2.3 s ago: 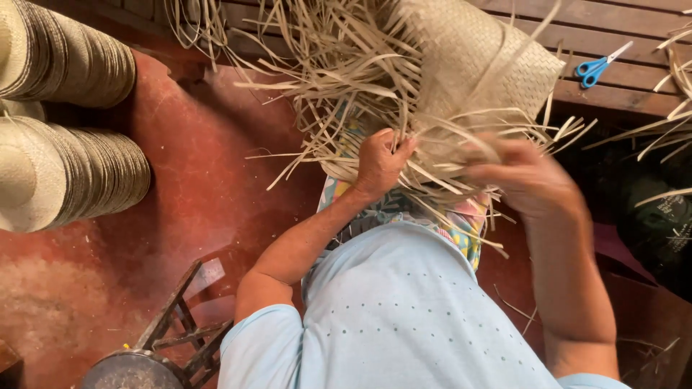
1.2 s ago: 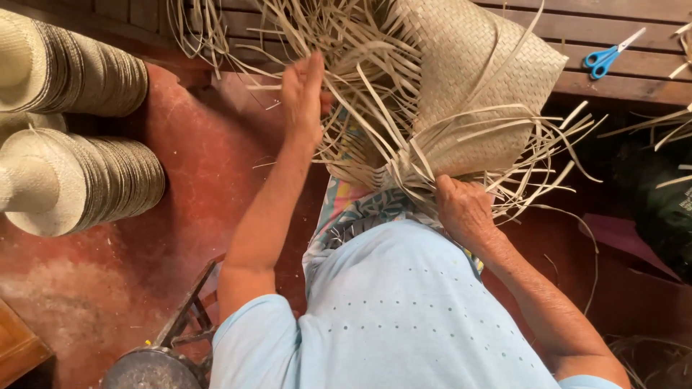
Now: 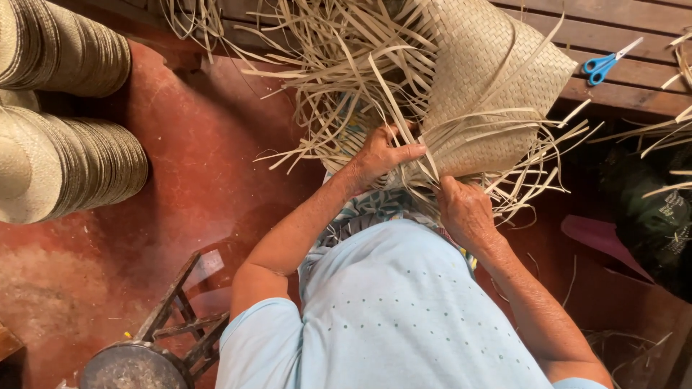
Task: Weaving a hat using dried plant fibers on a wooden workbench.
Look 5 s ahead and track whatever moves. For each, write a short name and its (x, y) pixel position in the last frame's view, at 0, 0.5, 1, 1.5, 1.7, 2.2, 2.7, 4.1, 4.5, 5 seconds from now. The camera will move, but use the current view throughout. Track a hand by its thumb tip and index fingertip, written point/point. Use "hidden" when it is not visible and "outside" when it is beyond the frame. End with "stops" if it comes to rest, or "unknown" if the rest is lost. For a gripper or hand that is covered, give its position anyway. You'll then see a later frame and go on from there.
left hand: (430, 154)/(425, 138) (419, 151)/(404, 139) (425, 152)/(410, 136) (424, 146)/(393, 136) (416, 140)/(385, 134) (410, 132)/(399, 155) (389, 176)/(384, 181) (387, 157)/(388, 149) (393, 161)/(395, 154) (393, 163)/(391, 157)
right hand: (438, 191)/(445, 196) (439, 191)/(445, 197) (437, 194)/(446, 197) (425, 133)/(413, 133) (417, 133)/(418, 130) (296, 295)/(297, 288) (421, 162)/(441, 171) (400, 175)/(404, 150) (388, 169)/(388, 157) (394, 129)/(395, 133)

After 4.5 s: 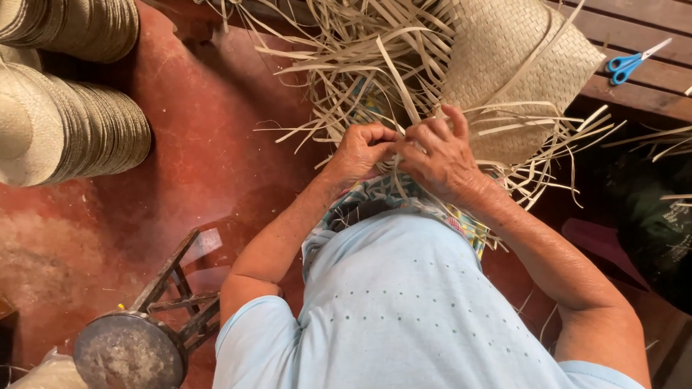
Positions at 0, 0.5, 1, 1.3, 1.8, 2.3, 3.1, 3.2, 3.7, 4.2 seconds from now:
left hand: (402, 149)/(405, 142) (402, 152)/(401, 145) (404, 142)/(401, 144) (402, 144)/(397, 146) (406, 144)/(405, 146) (405, 141)/(404, 144) (406, 148)/(401, 150) (407, 149)/(402, 149) (407, 142)/(403, 145) (412, 138)/(401, 153)
right hand: (397, 157)/(398, 144) (406, 116)/(406, 121) (456, 133)/(450, 134) (556, 66)/(571, 90) (405, 135)/(404, 139) (436, 160)/(431, 162) (407, 134)/(387, 133) (407, 130)/(397, 131) (400, 126)/(400, 123) (412, 185)/(417, 180)

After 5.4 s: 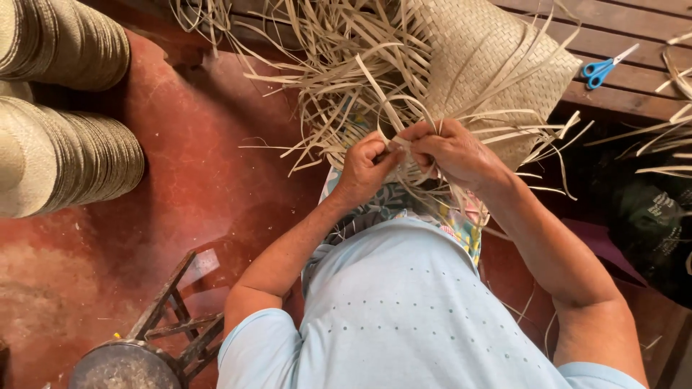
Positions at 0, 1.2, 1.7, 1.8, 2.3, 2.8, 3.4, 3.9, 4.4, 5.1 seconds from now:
left hand: (400, 151)/(388, 164) (404, 151)/(388, 167) (411, 142)/(409, 138) (408, 139)/(405, 145) (411, 140)/(409, 148) (413, 140)/(406, 153) (411, 143)/(407, 147) (411, 142)/(408, 138) (413, 139)/(414, 138) (415, 136)/(402, 142)
right hand: (415, 147)/(403, 141) (409, 168)/(422, 180) (416, 152)/(431, 153) (423, 150)/(440, 152) (424, 166)/(427, 162) (424, 143)/(429, 155) (434, 140)/(429, 135) (428, 148)/(431, 147) (418, 129)/(418, 128) (481, 175)/(479, 161)

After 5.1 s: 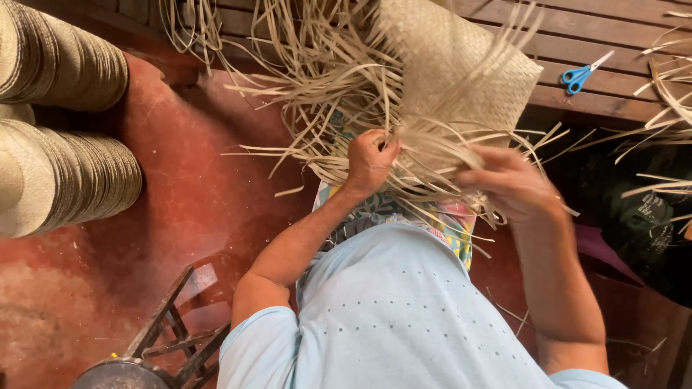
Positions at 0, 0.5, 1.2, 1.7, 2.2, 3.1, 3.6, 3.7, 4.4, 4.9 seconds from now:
partly woven straw hat: (446, 84) (446, 87) (448, 96) (444, 97) (447, 96) (436, 92) (435, 90) (432, 91) (424, 96) (424, 96)
single dried fiber strip: hidden hidden hidden hidden outside (251, 4) (289, 27) (277, 38) (297, 64) (289, 38)
left hand: (403, 143)/(390, 149) (408, 134)/(395, 148) (352, 66)/(355, 84) outside outside (200, 52)/(209, 64) (287, 33)/(289, 40) (267, 45)/(270, 55) (299, 81)/(295, 86) (283, 48)/(293, 49)
right hand: (466, 177)/(463, 164) (481, 257)/(475, 247) (427, 192)/(430, 199) (417, 194)/(428, 204) (416, 197)/(431, 207) (421, 201)/(432, 206) (423, 203)/(433, 208) (421, 211)/(425, 195) (300, 72)/(310, 81) (320, 47)/(330, 52)

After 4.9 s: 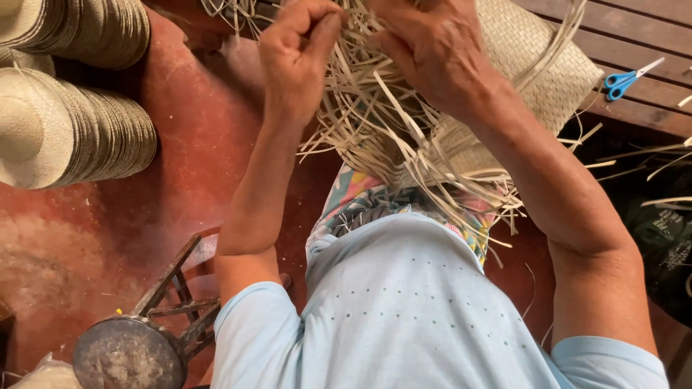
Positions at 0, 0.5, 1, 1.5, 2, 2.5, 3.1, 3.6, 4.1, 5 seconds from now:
partly woven straw hat: (487, 92) (487, 92) (487, 92) (487, 92) (494, 95) (497, 89) (499, 90) (499, 87) (499, 82) (500, 80)
single dried fiber strip: (348, 13) (424, 93) (372, 109) (341, 110) (374, 95) (358, 73) (362, 107) (389, 161) (394, 153) (379, 136)
left hand: (339, 23)/(349, 25) (419, 98)/(426, 83) (352, 92)/(357, 105) (233, 47)/(240, 55) (405, 137)/(402, 141) (418, 118)/(413, 116) (421, 119)/(419, 114) (425, 125)/(420, 121) stops
right hand: (379, 27)/(389, 34) (429, 94)/(442, 111) (444, 152)/(445, 166) (453, 189)/(446, 184) (433, 182)/(435, 182) (475, 186)/(474, 185) (469, 189)/(467, 190) (433, 176)/(445, 169) stops

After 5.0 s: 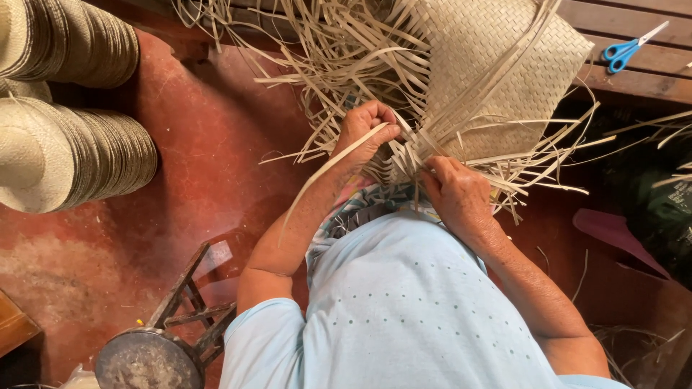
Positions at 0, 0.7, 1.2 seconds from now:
single dried fiber strip: (359, 142) (353, 130) (352, 129)
left hand: (403, 127)/(397, 119) (408, 132)/(402, 123) (414, 134)/(410, 133)

